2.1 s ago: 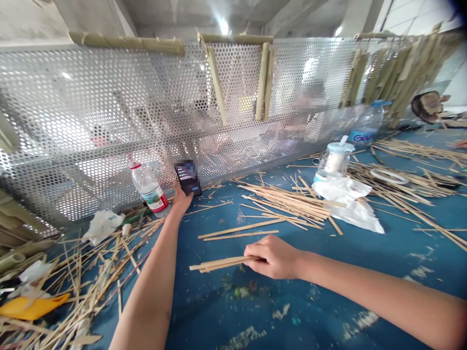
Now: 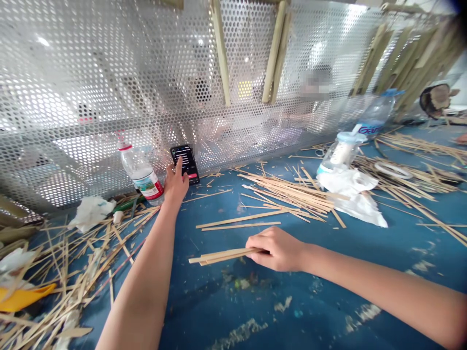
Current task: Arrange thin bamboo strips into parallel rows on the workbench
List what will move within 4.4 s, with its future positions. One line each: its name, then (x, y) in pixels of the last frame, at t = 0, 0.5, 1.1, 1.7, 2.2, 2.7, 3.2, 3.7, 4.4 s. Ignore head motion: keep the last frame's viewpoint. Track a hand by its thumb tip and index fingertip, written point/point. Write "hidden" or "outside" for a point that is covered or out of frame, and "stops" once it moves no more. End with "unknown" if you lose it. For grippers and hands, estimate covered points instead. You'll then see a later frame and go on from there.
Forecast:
small bundle of bamboo strips: (225, 256) (224, 255) (224, 255) (222, 254) (222, 255) (221, 254) (225, 245) (231, 256) (249, 207)
left hand: (186, 174)/(180, 157) (182, 178)/(179, 159) (182, 179)/(178, 158) (180, 180)/(180, 163) (184, 180)/(190, 168) (183, 179)/(187, 167) (136, 131)/(150, 121) (218, 272)/(216, 263) (261, 305)/(261, 274)
right hand: (250, 255)/(252, 258) (251, 255)/(255, 258) (251, 256)/(256, 258) (250, 257)/(254, 258) (249, 256)/(254, 259) (249, 257)/(252, 259) (245, 250)/(250, 252) (245, 254)/(243, 250) (270, 204)/(259, 203)

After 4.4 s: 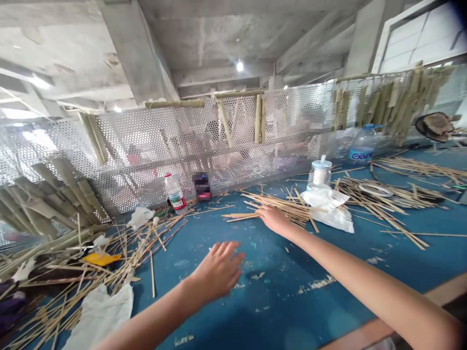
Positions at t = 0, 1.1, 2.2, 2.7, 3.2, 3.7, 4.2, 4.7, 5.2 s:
small bundle of bamboo strips: (247, 216) (266, 206) hidden hidden hidden hidden hidden hidden hidden
thin bamboo strip: hidden (262, 219) (262, 219) (262, 219) (262, 219) (256, 208) (245, 212) (230, 218) (232, 216)
thin bamboo strip: hidden hidden hidden hidden (268, 178) (268, 180) (237, 212) (254, 209) (251, 209)
right hand: (261, 214)/(255, 214) (277, 201)/(277, 199) (282, 196)/(278, 197) (274, 205)/(274, 201) (284, 187)/(281, 186) (284, 190)/(279, 188) (256, 219)/(257, 223) (266, 212)/(259, 207) (254, 209)/(254, 209)

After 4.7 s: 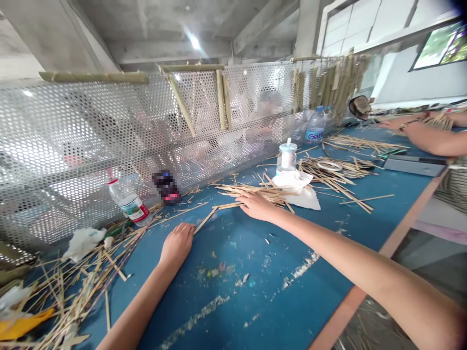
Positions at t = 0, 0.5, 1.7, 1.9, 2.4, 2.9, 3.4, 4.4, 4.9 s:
white tape roll: (330, 165) (330, 165) (330, 165) (330, 165) (330, 165) (330, 165) (330, 165) (346, 132) (227, 232)
thin bamboo strip: (204, 221) (205, 220) (208, 218) (184, 220) stops
thin bamboo strip: (230, 205) (226, 207) (221, 216) (222, 217) (211, 229) (211, 234) (220, 221) (198, 216) (194, 216)
left hand: (193, 228)/(195, 229) (197, 230)/(199, 227) (209, 237)/(208, 236) (211, 233)/(210, 237) (227, 238)/(225, 246) (207, 237)/(207, 236) (206, 233)/(201, 235) (183, 225)/(183, 226) (195, 227)/(197, 220)
right hand: (242, 206)/(234, 202) (229, 206)/(229, 206) (233, 198)/(232, 194) (234, 196)/(233, 190) (220, 224)/(221, 224) (224, 231)/(218, 224) (258, 183)/(254, 185) (348, 131)/(347, 128) (237, 227)/(230, 227)

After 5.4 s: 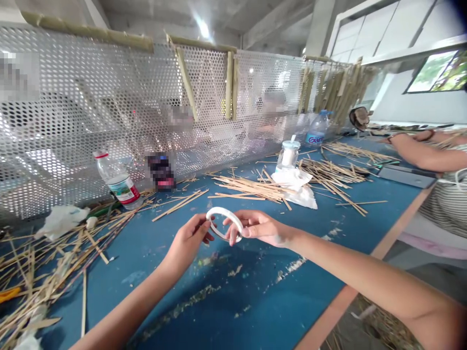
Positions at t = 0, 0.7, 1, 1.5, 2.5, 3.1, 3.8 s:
white tape roll: (224, 225) (241, 234) (230, 221) (233, 231) (233, 220) (232, 223) (233, 229)
left hand: (212, 219)/(214, 220) (223, 234)/(226, 232) (214, 221)/(215, 218) (224, 232)/(224, 225) (225, 234)/(223, 233) (225, 236)/(223, 237) (217, 226)/(216, 227)
right hand: (243, 234)/(226, 225) (243, 218)/(239, 233) (246, 228)/(232, 220) (236, 245)/(222, 234) (229, 244)/(226, 240) (229, 244)/(230, 242) (229, 236)/(228, 235)

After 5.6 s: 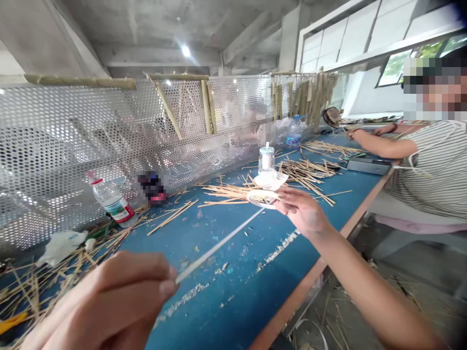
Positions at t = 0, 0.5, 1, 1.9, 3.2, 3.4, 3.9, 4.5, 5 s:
white tape roll: (263, 199) (317, 166) (310, 177) stops
strip of white tape: (219, 246) (171, 273) (115, 305) (139, 271) (157, 262) (124, 265) (133, 284) (142, 277) (148, 272)
right hand: (278, 192)/(274, 195) (313, 171)/(317, 175) (229, 190)/(224, 192) (148, 312)/(135, 302) (162, 301)/(157, 267) (164, 287)/(158, 275) (168, 290)/(156, 289) (165, 322)/(150, 315) (160, 329)/(149, 317)

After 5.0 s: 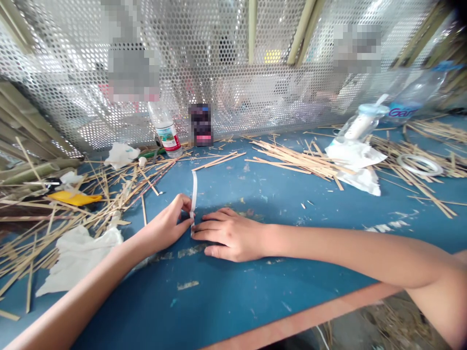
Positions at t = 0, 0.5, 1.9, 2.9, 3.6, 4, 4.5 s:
left hand: (190, 218)/(190, 212) (191, 217)/(188, 205) (191, 173)/(189, 167) (190, 165)/(187, 167) (191, 173)/(190, 173) stops
right hand: (205, 253)/(193, 238) (204, 242)/(191, 236) (202, 243)/(190, 235) (202, 242)/(189, 232) (202, 242)/(190, 233) (201, 243)/(189, 233) (201, 239)/(192, 231)

